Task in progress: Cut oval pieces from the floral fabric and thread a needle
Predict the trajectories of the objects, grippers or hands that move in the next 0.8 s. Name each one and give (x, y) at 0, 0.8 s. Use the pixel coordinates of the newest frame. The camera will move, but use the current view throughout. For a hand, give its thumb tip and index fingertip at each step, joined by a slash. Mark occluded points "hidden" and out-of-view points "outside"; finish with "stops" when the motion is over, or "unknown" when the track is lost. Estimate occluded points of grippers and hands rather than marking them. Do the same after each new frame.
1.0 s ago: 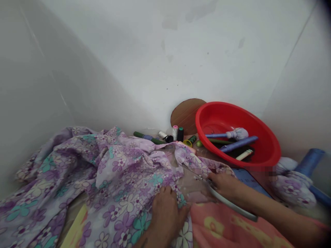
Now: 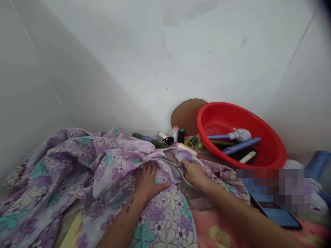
left hand: (167, 183)/(155, 163) (180, 186)/(171, 184)

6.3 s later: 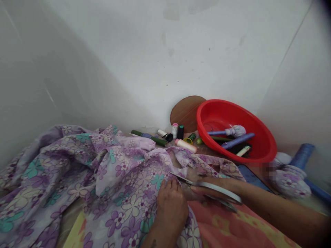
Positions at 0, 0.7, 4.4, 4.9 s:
white-handled scissors: (193, 184) (194, 184) (182, 174) (180, 172)
left hand: (184, 197)/(180, 184) (183, 198)/(181, 186) (188, 202)/(186, 192) (191, 202)/(186, 193)
right hand: (194, 188)/(202, 200) (194, 190)/(203, 197) (187, 177)/(189, 176) unknown

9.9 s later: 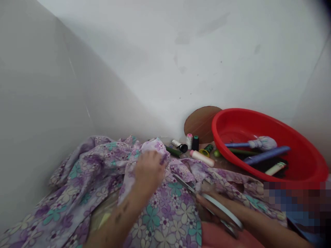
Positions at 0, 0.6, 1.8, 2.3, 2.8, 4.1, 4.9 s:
white-handled scissors: (195, 193) (197, 196) (200, 194) (173, 170) (197, 157) (178, 173) (179, 175)
purple floral fabric: (136, 189) (132, 193) (125, 192) (126, 184) (134, 180) (128, 202) (123, 200)
left hand: (165, 164)/(162, 160) (193, 224)/(189, 210) (154, 210)/(153, 196) (153, 170)/(154, 158) (164, 158)/(169, 151) (128, 244)/outside (106, 231)/(97, 232)
right hand: (198, 196)/(204, 209) (197, 193)/(206, 211) (205, 209)/(203, 201) (180, 175)/(179, 167) (204, 171)/(203, 160) (188, 183)/(185, 170) (186, 185)/(185, 176)

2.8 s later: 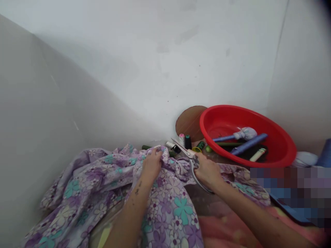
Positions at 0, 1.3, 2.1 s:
white-handled scissors: (189, 156) (175, 173) (176, 175)
purple floral fabric: (132, 187) (128, 211) (123, 210)
left hand: (159, 161)/(164, 154) outside (108, 244)/(99, 247)
right hand: (198, 168)/(195, 158) (185, 181)/(180, 170) (183, 184)/(181, 175)

